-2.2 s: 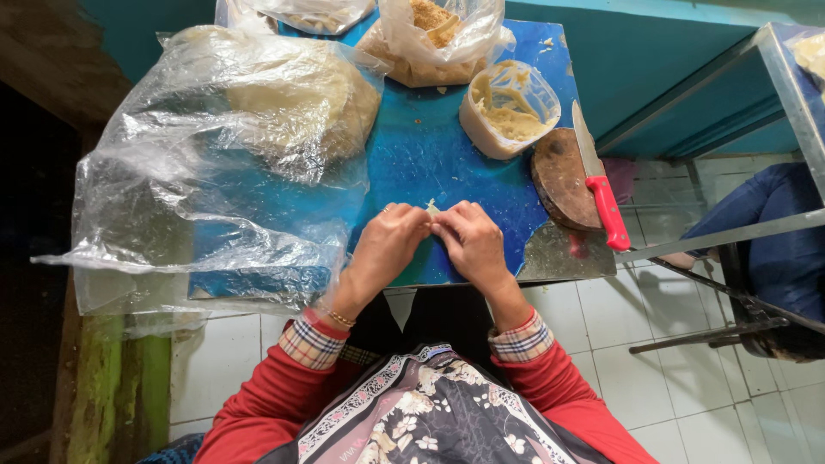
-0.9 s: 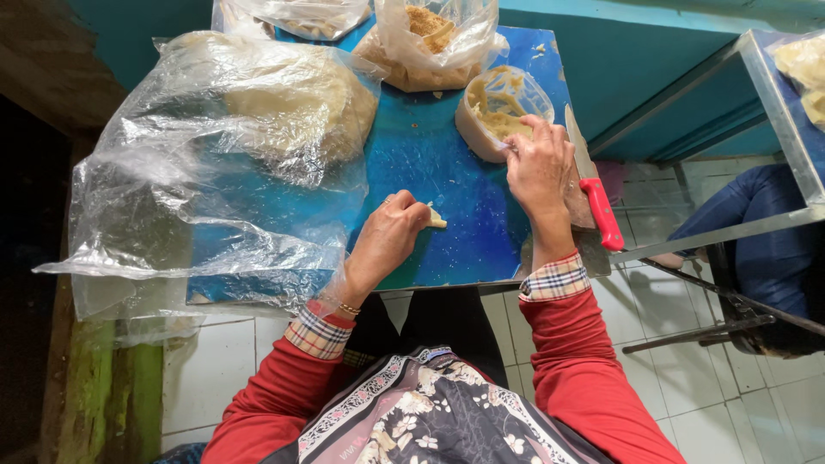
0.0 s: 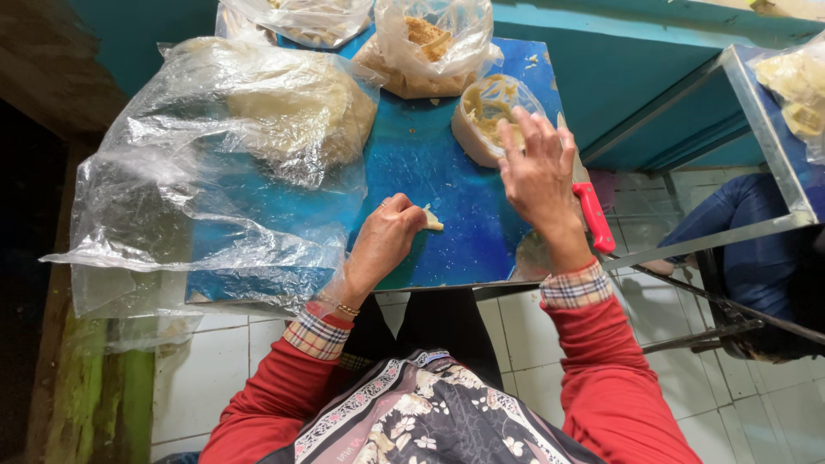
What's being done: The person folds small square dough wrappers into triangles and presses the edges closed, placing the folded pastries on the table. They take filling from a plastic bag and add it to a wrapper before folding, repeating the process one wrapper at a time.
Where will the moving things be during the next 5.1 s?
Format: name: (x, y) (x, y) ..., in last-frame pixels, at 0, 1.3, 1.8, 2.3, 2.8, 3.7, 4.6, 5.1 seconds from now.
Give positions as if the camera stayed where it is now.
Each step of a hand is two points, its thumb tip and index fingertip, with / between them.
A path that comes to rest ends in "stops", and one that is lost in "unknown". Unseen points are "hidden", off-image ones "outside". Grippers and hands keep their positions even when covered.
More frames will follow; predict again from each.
small rolled pastry: (432, 222) (422, 205) outside hidden hidden hidden hidden hidden
large clear plastic bag of dough sheets: (232, 174) (232, 174) (232, 174) (232, 174) (216, 165) (241, 156) (206, 177) (206, 177)
stack of square dough wrappers: hidden hidden hidden hidden hidden hidden (206, 315) (406, 130)
left hand: (422, 222)/(420, 224) (404, 208)/(409, 193) (411, 230)/(424, 206) (446, 269)/(449, 246) (242, 114)/(244, 108) (230, 69)/(217, 45) (198, 350)/(151, 264) (413, 120)/(391, 94)
right hand: (494, 169)/(493, 138) (424, 221)/(423, 195) outside (348, 216)/(325, 179) (323, 185)/(307, 170) (438, 269)/(436, 243) (356, 300)/(344, 265) (461, 177)/(464, 158)

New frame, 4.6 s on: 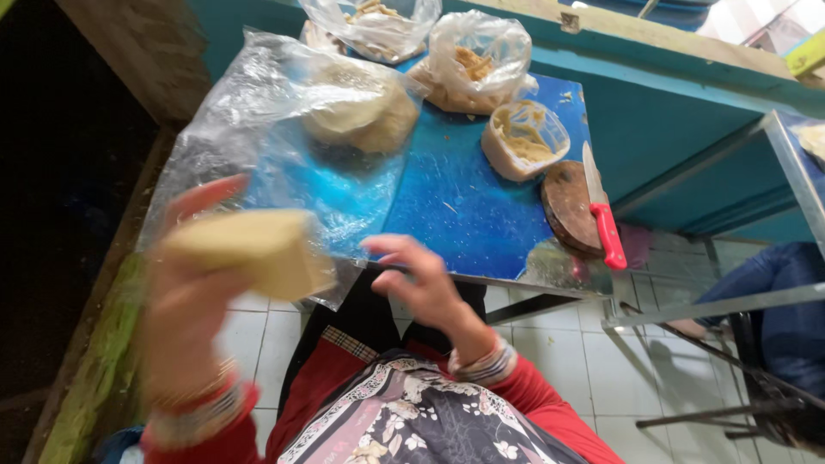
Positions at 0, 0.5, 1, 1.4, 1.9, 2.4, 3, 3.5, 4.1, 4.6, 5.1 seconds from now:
stack of square dough wrappers: (258, 253) (450, 140) (442, 113) (452, 98) (436, 115) (432, 115) (422, 112) (427, 115) (438, 114) (441, 104) (441, 104)
square dough wrapper: hidden hidden hidden hidden hidden hidden hidden hidden (497, 100) (468, 156) (467, 167)
left hand: (247, 276)/(225, 204) (457, 141)/(441, 119) (426, 124)/(428, 117) (438, 124)/(432, 107) (425, 131)/(425, 129) (424, 137)/(428, 136) (424, 141)/(428, 133) (429, 149)/(434, 136) (436, 157)/(443, 138) (462, 156)/(472, 157) (464, 165)/(467, 172)
right hand: (380, 280)/(376, 247) (493, 191)/(498, 173) (440, 169)/(450, 125) (470, 124)/(476, 110) (449, 144)/(453, 132) (446, 139)/(452, 134) (441, 149)/(452, 136) (445, 143)/(454, 137) (506, 94)/(503, 94) (479, 160)/(476, 155) (479, 166)/(476, 165)

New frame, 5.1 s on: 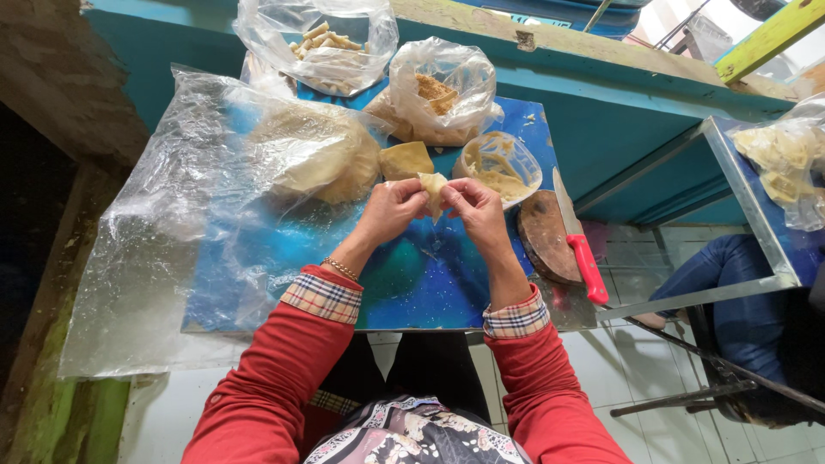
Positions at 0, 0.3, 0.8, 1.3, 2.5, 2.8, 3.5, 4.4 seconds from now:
square dough wrapper: hidden hidden (473, 220) (420, 247) (426, 231) stops
square dough wrapper: hidden hidden hidden hidden hidden (445, 206) (428, 245) (431, 246)
square dough wrapper: (433, 193) (432, 196) (409, 169) (410, 174) (438, 192) (430, 194) (409, 181) (437, 274)
left hand: (430, 192)/(433, 198) (421, 187)/(429, 192) (396, 160)/(407, 164) (399, 164)/(411, 168) (429, 194)/(438, 198) (424, 194)/(430, 198) (401, 176)/(408, 177) (424, 269)/(425, 260)
right hand: (445, 191)/(441, 190) (460, 187)/(452, 185) (474, 219)/(476, 215) (440, 249)/(439, 233) (443, 198)/(444, 191) (461, 198)/(456, 194) (434, 272)/(427, 256) (449, 258)/(448, 251)

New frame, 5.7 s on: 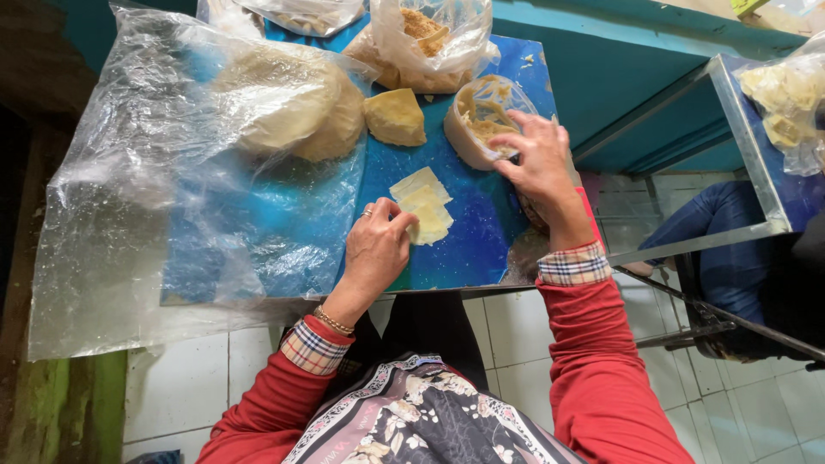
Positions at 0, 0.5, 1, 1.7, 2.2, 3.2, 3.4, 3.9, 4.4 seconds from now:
left hand: (403, 230)/(412, 224) (404, 228)/(412, 216) (411, 233)/(417, 219) (410, 227)/(415, 213) (413, 221)/(414, 197) (413, 223)/(416, 207) (415, 223)/(417, 203) (423, 241)/(424, 220) (418, 232)/(418, 217)
right hand: (496, 166)/(497, 151) (475, 183)/(455, 170) (470, 193)/(425, 183) (487, 158)/(494, 147) (446, 175)/(434, 162) (485, 154)/(470, 142) (477, 57)/(477, 36) (447, 28)/(444, 30) (476, 23)/(474, 26)

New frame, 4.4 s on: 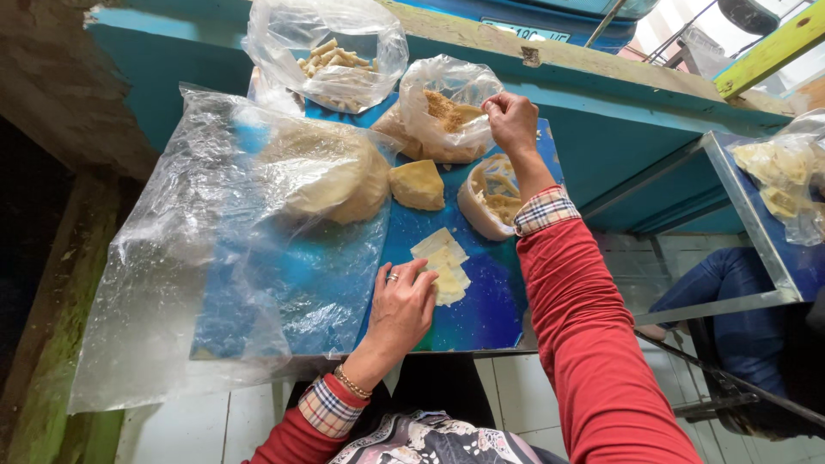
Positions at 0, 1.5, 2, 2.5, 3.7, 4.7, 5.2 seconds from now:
square dough wrapper: (450, 285) (437, 288) (441, 286) (441, 286) (430, 281) (436, 302) (437, 307)
small white plastic spoon: (474, 122) (446, 278) (489, 138) hidden hidden hidden hidden
left hand: (432, 290)/(433, 275) (409, 287)/(419, 276) (416, 291)/(407, 289) (422, 290)/(416, 290) (417, 287)/(421, 280) (427, 308)/(424, 305) (431, 313)/(424, 315)
right hand: (488, 102)/(486, 104) (471, 287)/(463, 278) (501, 150)/(504, 144) (470, 221)/(471, 216) (435, 292)/(434, 282) (438, 319)/(439, 310) (440, 314)/(445, 308)

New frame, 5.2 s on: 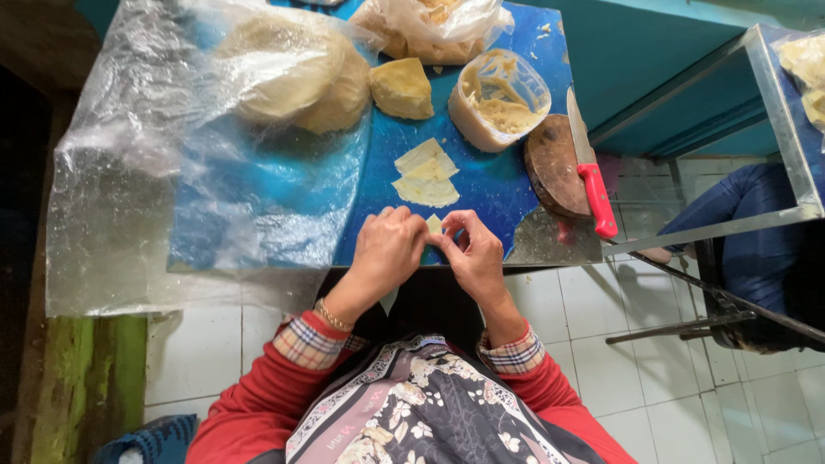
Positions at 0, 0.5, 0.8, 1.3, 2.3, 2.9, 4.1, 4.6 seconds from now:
small white plastic spoon: hidden hidden hidden hidden hidden (457, 16) (470, 116) (450, 182)
left hand: (427, 234)/(421, 237) (431, 233)/(423, 235) (433, 233)/(425, 228) (429, 229)/(428, 223) (452, 245)/(448, 223) (445, 243)/(438, 227) (412, 217)/(417, 203) (412, 201)/(426, 182)
right hand: (437, 235)/(442, 230) (437, 233)/(442, 227) (438, 232)/(443, 223) (435, 239)/(438, 215) outside (474, 18)/(468, 15) (513, 108)/(502, 111) (480, 191)/(471, 178)

